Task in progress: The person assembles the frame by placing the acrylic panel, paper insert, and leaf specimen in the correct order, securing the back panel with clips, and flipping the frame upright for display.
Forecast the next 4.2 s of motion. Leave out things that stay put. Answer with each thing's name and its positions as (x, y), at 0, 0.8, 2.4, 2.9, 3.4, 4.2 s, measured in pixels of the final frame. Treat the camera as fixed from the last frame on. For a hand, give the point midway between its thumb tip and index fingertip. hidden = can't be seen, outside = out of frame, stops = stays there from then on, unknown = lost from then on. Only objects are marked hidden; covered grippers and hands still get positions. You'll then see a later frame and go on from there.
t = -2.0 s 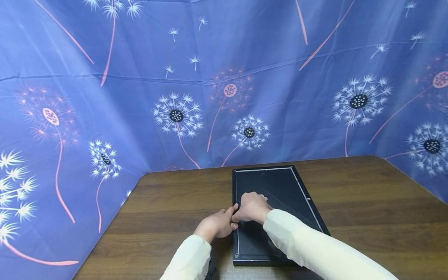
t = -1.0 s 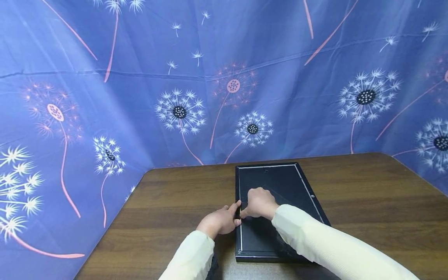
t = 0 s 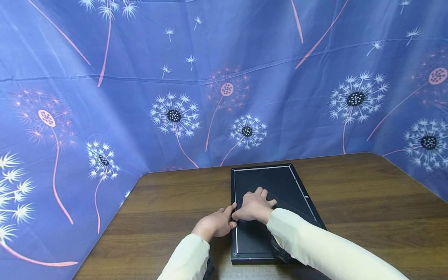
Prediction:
left hand: (240, 217) (240, 217) (240, 217) (239, 202) (242, 202) (242, 208)
right hand: (246, 214) (246, 215) (284, 192) (303, 183) (304, 185) (302, 193)

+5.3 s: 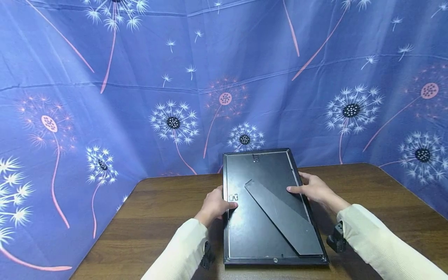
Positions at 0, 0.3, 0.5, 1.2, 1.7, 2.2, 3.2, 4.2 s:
black picture frame with stand: (268, 204) (267, 199) (266, 195) (266, 181) (264, 173) (263, 169) stops
left hand: (236, 201) (234, 193) (234, 188) (231, 176) (230, 171) (228, 170) (219, 146) (226, 132)
right hand: (300, 182) (299, 175) (299, 170) (302, 156) (304, 151) (305, 150) (305, 154) (305, 157)

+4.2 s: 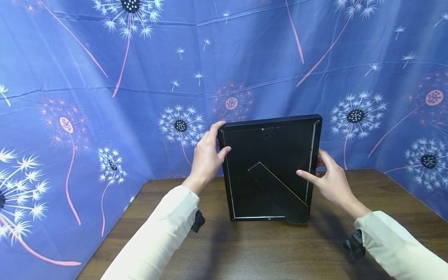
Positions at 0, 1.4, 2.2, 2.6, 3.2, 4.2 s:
black picture frame with stand: (270, 170) (274, 165) (274, 163) stops
left hand: (231, 134) (236, 140) (237, 138) stops
right hand: (309, 160) (312, 162) (320, 165) (312, 192) (295, 198) (295, 208)

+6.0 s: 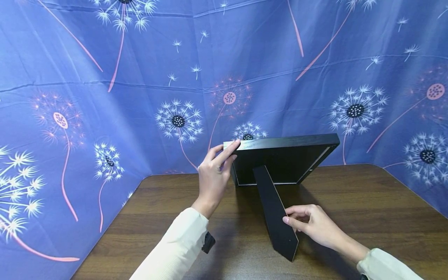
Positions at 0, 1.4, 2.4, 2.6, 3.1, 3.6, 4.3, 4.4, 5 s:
left hand: (241, 149) (226, 147) (230, 152) (231, 152) (231, 152) (234, 156) (240, 161) (239, 161) (241, 165)
right hand: (288, 220) (292, 189) (306, 138) (309, 133) (307, 138) (311, 138) (316, 132) (313, 134) (299, 144)

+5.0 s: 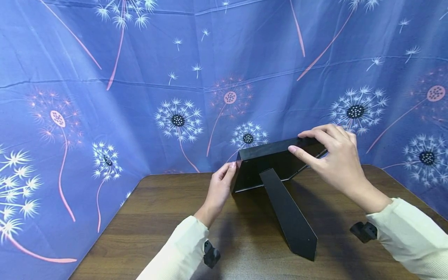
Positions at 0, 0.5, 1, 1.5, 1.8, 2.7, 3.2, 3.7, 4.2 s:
left hand: (242, 165) (248, 170) (259, 176) (255, 179) (254, 181) (268, 189) (261, 193) (255, 199) (268, 204)
right hand: (302, 145) (309, 140) (316, 138) (299, 147) (297, 149) (313, 145) (306, 152) (300, 158) (319, 151)

